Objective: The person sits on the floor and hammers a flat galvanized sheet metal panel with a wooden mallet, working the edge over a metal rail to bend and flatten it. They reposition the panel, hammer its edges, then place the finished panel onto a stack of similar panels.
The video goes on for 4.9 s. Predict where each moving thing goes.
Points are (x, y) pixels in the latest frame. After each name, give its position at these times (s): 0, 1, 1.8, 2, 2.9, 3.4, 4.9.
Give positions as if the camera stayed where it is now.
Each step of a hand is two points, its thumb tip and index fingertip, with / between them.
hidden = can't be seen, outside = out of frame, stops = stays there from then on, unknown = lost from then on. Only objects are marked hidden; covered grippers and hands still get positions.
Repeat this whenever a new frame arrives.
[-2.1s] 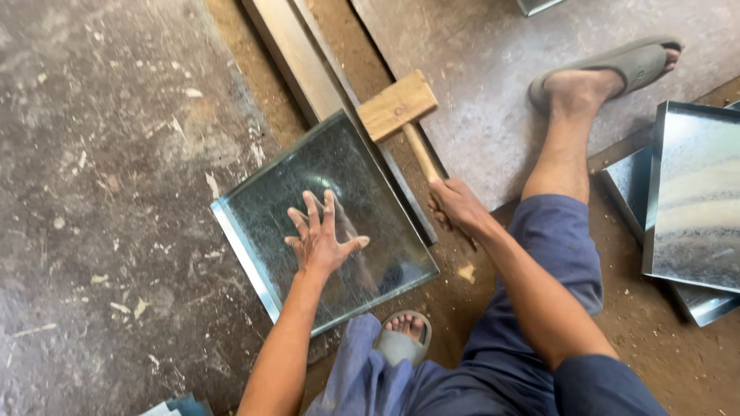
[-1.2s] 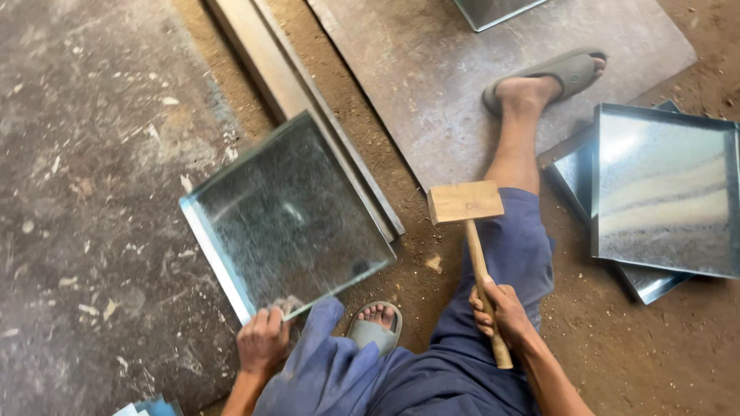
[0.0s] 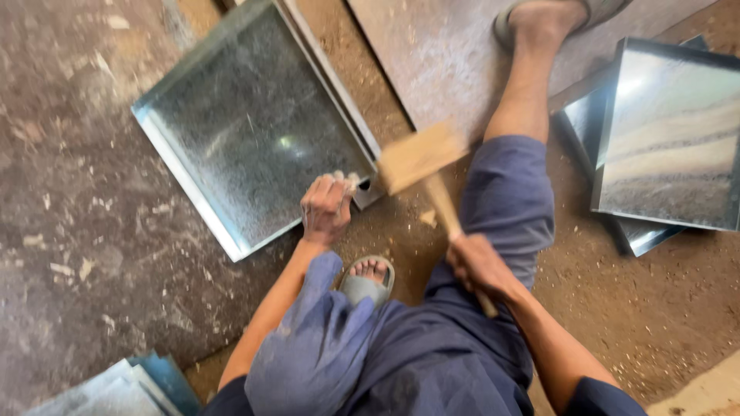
wooden mallet: (434, 183) (441, 100) (348, 51) (426, 72) (472, 178) (469, 168) (376, 56)
square galvanized metal tray: (254, 129) (282, 165) (285, 168) (282, 169) (262, 131) (258, 132) (289, 175)
left hand: (352, 188)/(347, 185) (336, 192)/(294, 137) (330, 192)/(290, 142) (310, 221)/(289, 193) (351, 165)/(343, 149) (356, 191)/(350, 191) (331, 190)/(289, 135)
right hand: (458, 231)/(459, 258) (440, 167)/(438, 192) (378, 102)/(381, 124) (430, 142)/(428, 163) (485, 233)/(483, 260) (465, 234)/(462, 260) (397, 115)/(403, 142)

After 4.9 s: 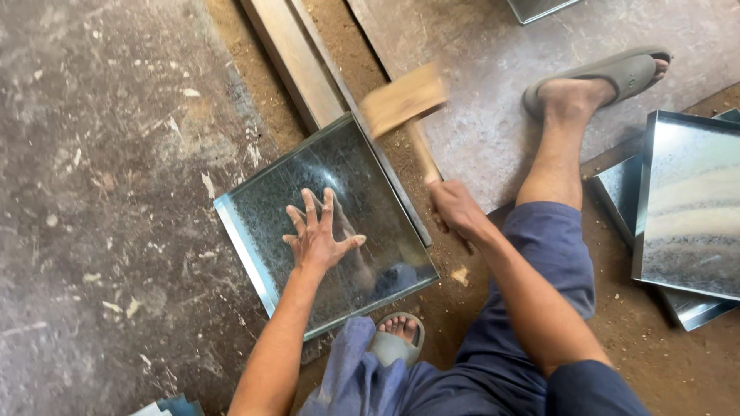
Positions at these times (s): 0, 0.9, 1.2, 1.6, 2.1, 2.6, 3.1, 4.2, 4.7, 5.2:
wooden mallet: (415, 126) (398, 130) (460, 159) (467, 166) (467, 166) (467, 166) (465, 164) (476, 173) stops
square galvanized metal tray: (326, 226) (323, 229) (318, 219) (316, 218) (346, 185) (345, 168) (325, 198) (323, 203) (315, 205) (696, 177)
left hand: (365, 243)/(329, 190) (362, 244)/(325, 191) (358, 242)/(324, 197) (273, 309)/(254, 303) (335, 285)/(330, 278) (335, 257)/(333, 246) (378, 298)/(381, 293) (367, 270)/(342, 217) (335, 295)/(327, 259) (376, 245)/(371, 221)
right hand: (433, 178)/(437, 203) (424, 167)/(430, 191) (459, 199)/(472, 208) (396, 228)/(410, 230) (496, 205)/(468, 216) (441, 235)/(431, 234) (445, 195)/(458, 182) (470, 217)/(470, 241) (387, 202)/(397, 215) (709, 291)/(684, 300)

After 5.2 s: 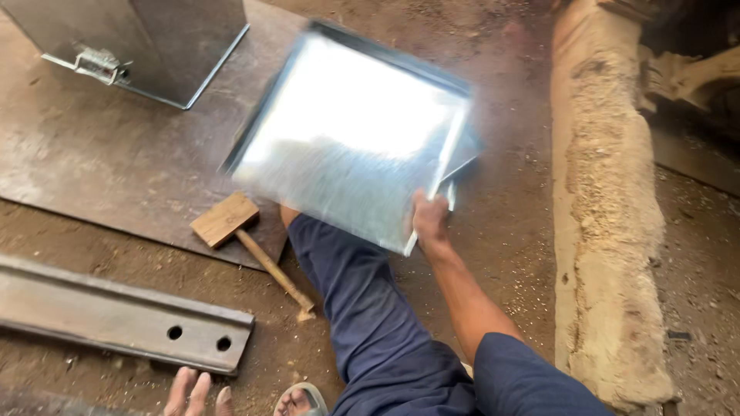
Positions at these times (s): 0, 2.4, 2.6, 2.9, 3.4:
square galvanized metal tray: (353, 139) (398, 122) (398, 122) hidden hidden
right hand: (415, 192)/(409, 208) (276, 300)/(287, 307) (268, 318)/(273, 314) (273, 306)/(282, 310) (294, 282)/(302, 286)

